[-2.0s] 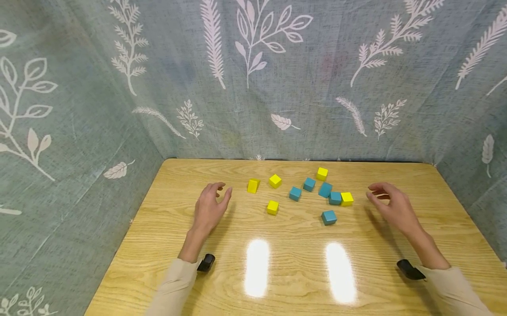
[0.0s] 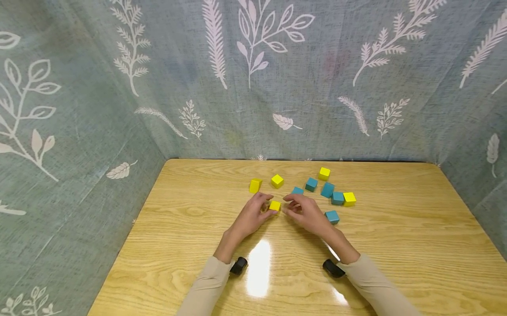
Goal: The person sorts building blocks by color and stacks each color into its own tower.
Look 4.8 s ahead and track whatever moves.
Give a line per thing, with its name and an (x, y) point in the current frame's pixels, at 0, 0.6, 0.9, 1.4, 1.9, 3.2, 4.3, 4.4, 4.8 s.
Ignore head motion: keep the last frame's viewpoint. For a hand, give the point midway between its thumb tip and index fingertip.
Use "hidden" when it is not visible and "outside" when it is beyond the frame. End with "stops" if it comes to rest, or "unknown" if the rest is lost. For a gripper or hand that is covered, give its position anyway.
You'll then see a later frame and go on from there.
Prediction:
yellow cube block: (275, 207) (270, 211) (267, 215) (256, 225) (249, 230) (244, 222) stops
left hand: (270, 205) (266, 213) (261, 218) (251, 228) (244, 231) (239, 225) stops
right hand: (277, 206) (267, 213) (262, 218) (252, 227) (243, 232) (239, 223) (267, 179) stops

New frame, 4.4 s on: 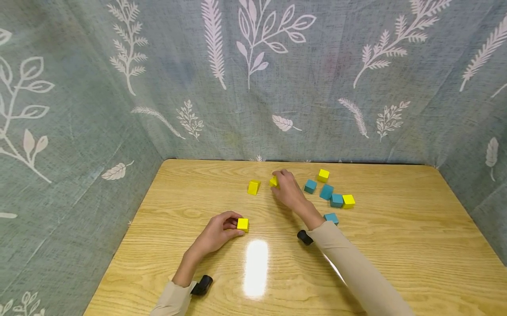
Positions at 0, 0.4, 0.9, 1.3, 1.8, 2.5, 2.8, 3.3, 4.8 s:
yellow cube block: (274, 182) (274, 183) (272, 187) (269, 194) (264, 209) (254, 223) stops
right hand: (266, 181) (268, 182) (265, 187) (260, 194) (257, 211) (248, 225) (247, 227) (247, 226) (245, 230)

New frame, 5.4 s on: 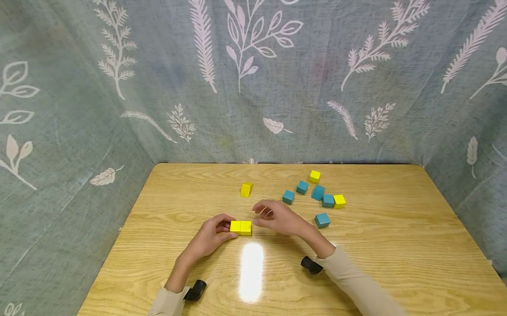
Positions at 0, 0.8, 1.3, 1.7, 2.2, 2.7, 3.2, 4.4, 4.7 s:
yellow cube block: (314, 176) (314, 176) (314, 176) (314, 176) (314, 177) (313, 173) (307, 178) (277, 202) (270, 207)
right hand: (247, 218) (276, 191) (294, 178) (304, 172) (306, 176) (308, 173) (302, 180) (270, 204) (262, 208)

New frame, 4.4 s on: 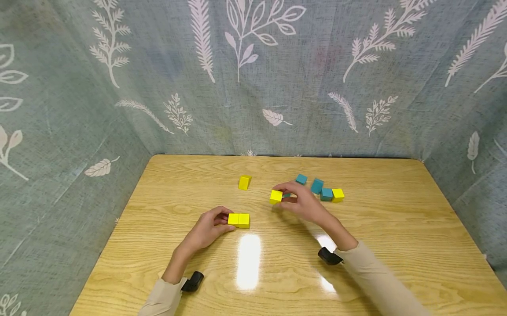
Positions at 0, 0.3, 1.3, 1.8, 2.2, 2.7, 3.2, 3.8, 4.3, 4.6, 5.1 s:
yellow cube block: (276, 197) (269, 201) (237, 215) (233, 216) stops
right hand: (269, 199) (260, 202) (231, 217) (225, 219) (225, 219) (238, 213) (260, 205) (295, 190) (316, 187) (327, 190) (332, 196)

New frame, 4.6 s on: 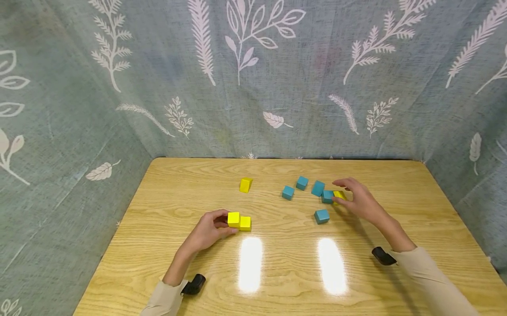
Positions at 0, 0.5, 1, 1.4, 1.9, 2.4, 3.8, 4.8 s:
yellow cube block: (339, 196) (341, 197) (338, 191) (322, 194) (301, 198) (281, 204) (245, 218) (245, 221)
right hand: (328, 192) (333, 198) (330, 193) (314, 195) (293, 200) (271, 206) (235, 222) (242, 197)

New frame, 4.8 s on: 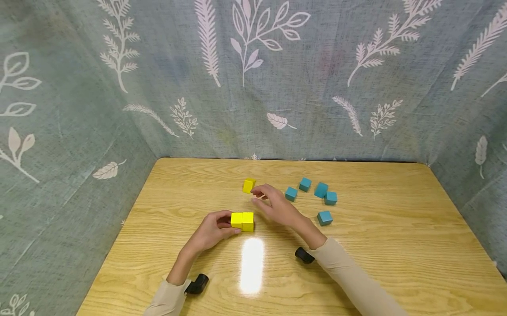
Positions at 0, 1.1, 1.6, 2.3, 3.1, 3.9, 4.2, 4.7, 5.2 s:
yellow triangular block: (249, 185) (248, 187) (252, 189) (260, 193) (255, 209) (242, 216) stops
right hand: (245, 197) (241, 186) (244, 191) (252, 193) (248, 210) (233, 219) (233, 218) (238, 221) (238, 220)

